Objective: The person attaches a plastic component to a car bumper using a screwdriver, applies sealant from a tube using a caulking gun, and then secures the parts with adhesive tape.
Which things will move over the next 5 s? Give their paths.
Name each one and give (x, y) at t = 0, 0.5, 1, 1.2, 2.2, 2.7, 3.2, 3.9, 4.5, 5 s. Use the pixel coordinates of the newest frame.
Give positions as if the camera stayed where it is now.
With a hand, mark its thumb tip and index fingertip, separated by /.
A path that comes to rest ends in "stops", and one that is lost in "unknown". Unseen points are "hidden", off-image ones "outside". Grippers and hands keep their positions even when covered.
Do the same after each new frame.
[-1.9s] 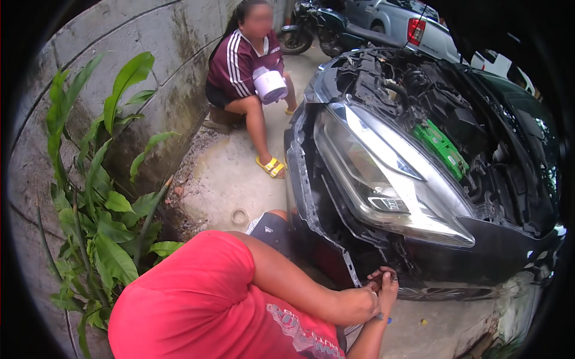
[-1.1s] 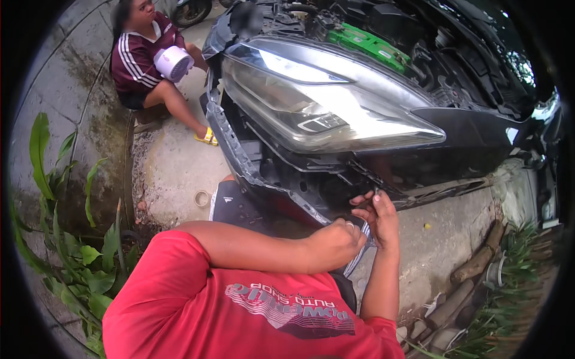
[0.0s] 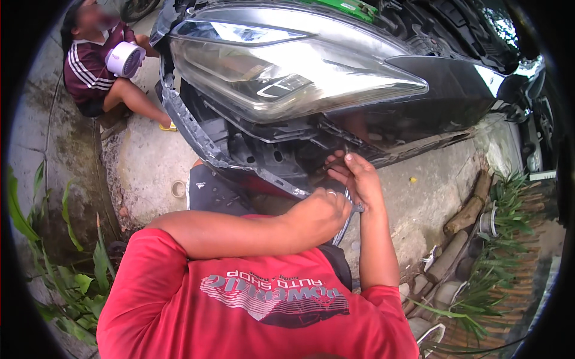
L-shaped metal socket wrench: (343, 160) (320, 167) (328, 161) (324, 162) (316, 172) (311, 163) (324, 152) (306, 159) (316, 161) (316, 158)
left hand: (333, 216)/(335, 206) (359, 112)/(370, 29) (343, 24)/(324, 0) outside (379, 37)/(348, 21) (367, 88)/(362, 66) (321, 153)/(292, 169) (287, 175)/(280, 172) (304, 179)/(297, 169) (313, 179)/(291, 179)
right hand: (347, 154)/(337, 154) (346, 155)/(334, 157) (337, 156)/(325, 160) (336, 155)/(325, 157) (339, 158)/(324, 160) (344, 150)/(329, 150) (336, 146)/(319, 147) (330, 148)/(316, 151) (332, 149)/(322, 150) (332, 146)/(318, 149)

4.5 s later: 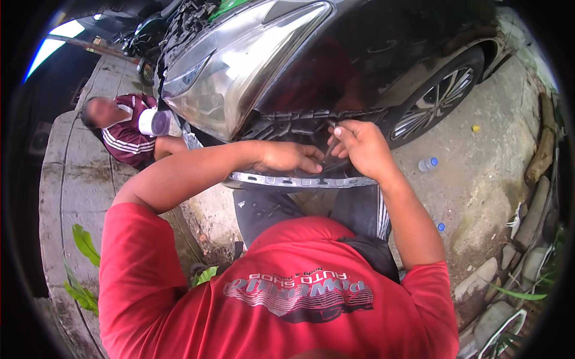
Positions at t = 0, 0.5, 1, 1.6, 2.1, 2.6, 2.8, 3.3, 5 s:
L-shaped metal socket wrench: (331, 147) (324, 145) (317, 142) (328, 148) (323, 144) (316, 145) (316, 142) (336, 161) hidden
black car front bumper: (241, 180) (241, 180) (241, 180) (241, 180) (241, 180) (241, 180) (241, 180) (202, 163) (238, 175)
left hand: (322, 171)/(322, 160) (322, 168)/(310, 174) (306, 167)/(295, 167) (327, 174)/(323, 165) (331, 168)/(310, 173) (319, 174)/(287, 174) (310, 178)/(278, 170) (275, 210)/(272, 175) (256, 174)/(238, 152)
right hand: (336, 129)/(332, 133) (335, 126)/(325, 134) (334, 127)/(325, 138) (336, 128)/(330, 139) (336, 124)/(329, 136) (336, 123)/(332, 143) (335, 122)/(327, 139) (356, 138)/(351, 144) (413, 164)/(415, 149)

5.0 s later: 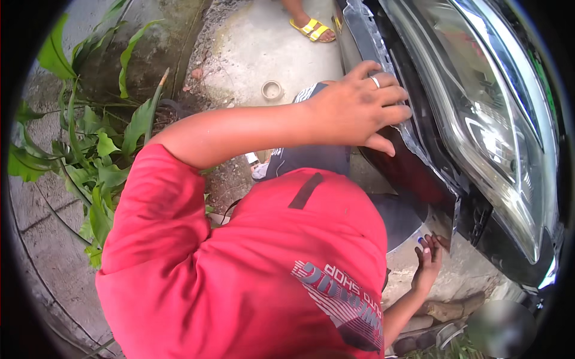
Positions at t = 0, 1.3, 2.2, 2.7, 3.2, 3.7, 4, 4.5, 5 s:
black car front bumper: (406, 166) (396, 159) (408, 158) (417, 157) (414, 152) (417, 156) (414, 152) (413, 166) (420, 162)
left hand: (387, 150)/(403, 114) (335, 83)/(328, 77) (380, 65)/(385, 89) (370, 60)/(374, 84) (369, 52)/(370, 80) (369, 57)/(374, 87) (367, 65)/(382, 85) (365, 79)/(378, 90) (363, 55)/(391, 86)
right hand: (428, 247)/(434, 237) (433, 242)/(433, 233) (455, 233)/(452, 230) (437, 198)/(436, 221) (434, 197)/(431, 212) (446, 196)/(445, 216) (440, 199)/(440, 217) (424, 212)/(429, 232) (426, 205)/(434, 222)

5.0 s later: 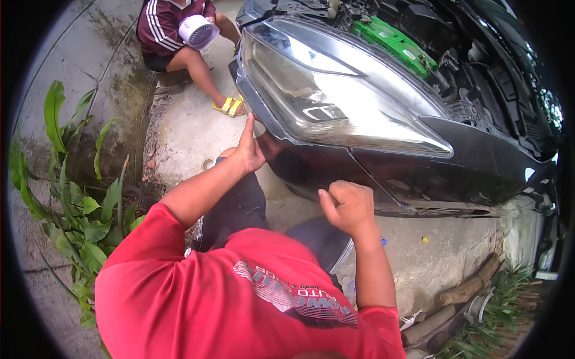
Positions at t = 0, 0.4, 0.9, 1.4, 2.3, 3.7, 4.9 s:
black car front bumper: (305, 166) (312, 169) (311, 172) (312, 171) (315, 167) (291, 162) (306, 170)
left hand: (249, 114)/(282, 127) (252, 116)/(286, 127) (253, 115)/(286, 126) (253, 116)/(285, 126) (259, 119)/(283, 131) (245, 117)/(264, 118) (251, 117)/(269, 120)
right hand: (322, 193)/(339, 202) (325, 201)/(341, 208) (319, 210)/(334, 208) (319, 204)/(333, 203) (311, 198)/(327, 198) (328, 219)/(344, 219) (394, 224)/(393, 216)

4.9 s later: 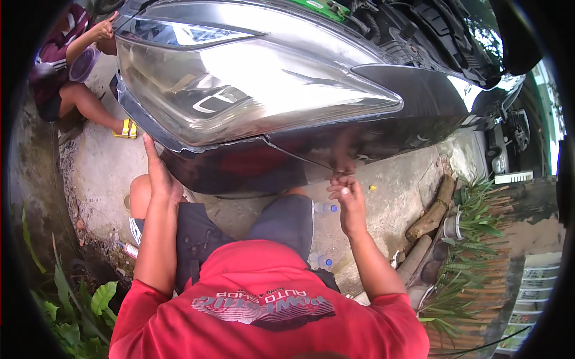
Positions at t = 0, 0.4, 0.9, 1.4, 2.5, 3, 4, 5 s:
black car front bumper: (225, 169) (225, 168) (226, 168) (220, 171) (227, 158) (224, 153) (224, 153) (225, 170)
left hand: (144, 134)/(167, 128) (145, 133)/(171, 128) (147, 133)/(179, 127) (146, 131)/(184, 128) (152, 131)/(183, 127) (165, 130)/(184, 131) (164, 128)/(180, 141) (156, 132)/(175, 131)
right hand: (341, 192)/(337, 184) (354, 175)/(340, 161) (343, 183)/(354, 176) (242, 216)/(262, 205) (243, 191)/(257, 191) (243, 189)/(258, 190) (222, 205)/(233, 202) (273, 132)/(318, 42)

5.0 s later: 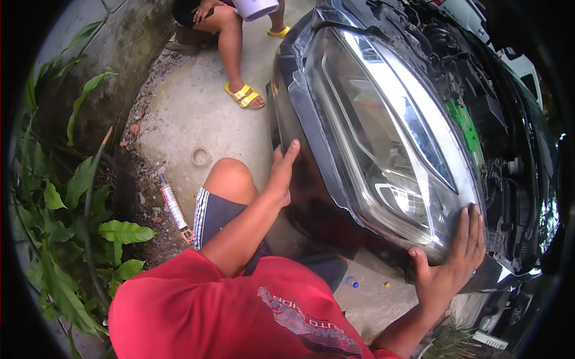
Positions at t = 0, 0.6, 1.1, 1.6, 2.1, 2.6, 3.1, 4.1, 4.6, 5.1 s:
black car front bumper: (323, 215) (308, 212) (308, 211) (314, 212) (319, 216) (327, 218) (327, 218) (327, 218) (327, 218) (322, 213)
left hand: (293, 141)/(300, 146) (289, 126)/(301, 137) (285, 122)/(296, 146) (284, 122)/(293, 143) (288, 127)/(297, 150) (331, 250)/(323, 166) (374, 242)/(396, 157) (293, 41)/(288, 35) (290, 50)/(283, 42) (299, 82)/(273, 64)
right hand: (408, 246)/(468, 210) (408, 251)/(467, 214) (412, 242)/(466, 210) (411, 239)/(467, 208) (410, 241)/(466, 208) (413, 242)/(464, 209) (414, 248)/(464, 212) (408, 257)/(461, 222) stops

